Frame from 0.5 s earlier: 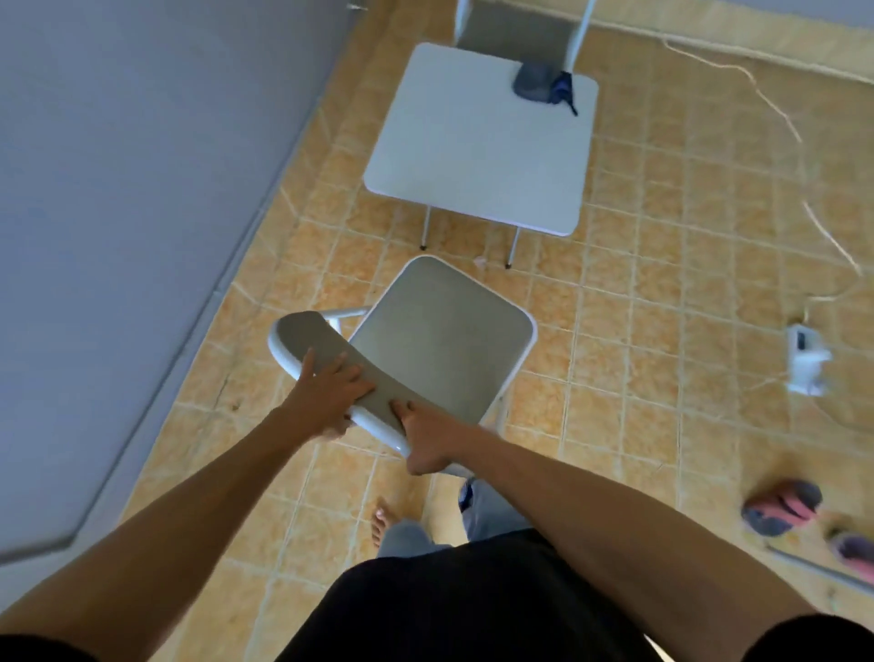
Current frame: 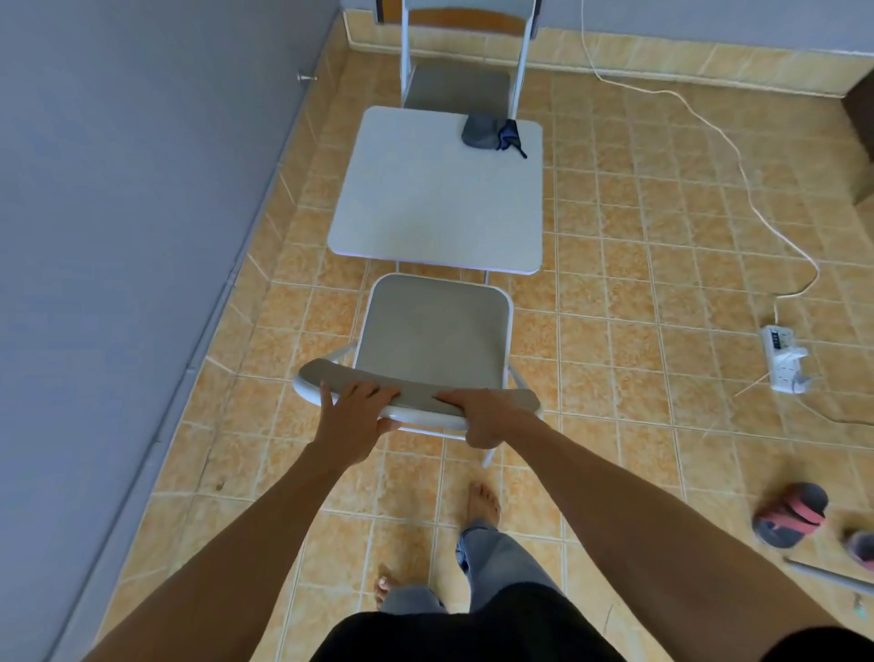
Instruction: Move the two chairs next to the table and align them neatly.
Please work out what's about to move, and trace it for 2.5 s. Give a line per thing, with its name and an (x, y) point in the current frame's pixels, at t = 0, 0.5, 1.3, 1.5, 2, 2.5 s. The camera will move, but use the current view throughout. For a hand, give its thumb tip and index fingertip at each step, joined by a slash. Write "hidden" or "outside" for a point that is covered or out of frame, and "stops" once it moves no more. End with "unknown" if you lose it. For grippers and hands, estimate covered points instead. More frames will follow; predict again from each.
gray folding chair with white frame: (429, 352) (433, 342) (432, 336) (434, 333) (441, 332) (444, 334)
left hand: (395, 419)/(395, 389) (398, 403)/(401, 377) (395, 394)/(398, 367) (395, 393)/(398, 367) (397, 398)/(398, 368) (392, 401)/(394, 363)
right hand: (471, 435)/(436, 390) (476, 419)/(440, 380) (471, 411)/(436, 372) (473, 411)/(436, 373) (474, 414)/(436, 373) (476, 422)/(470, 369)

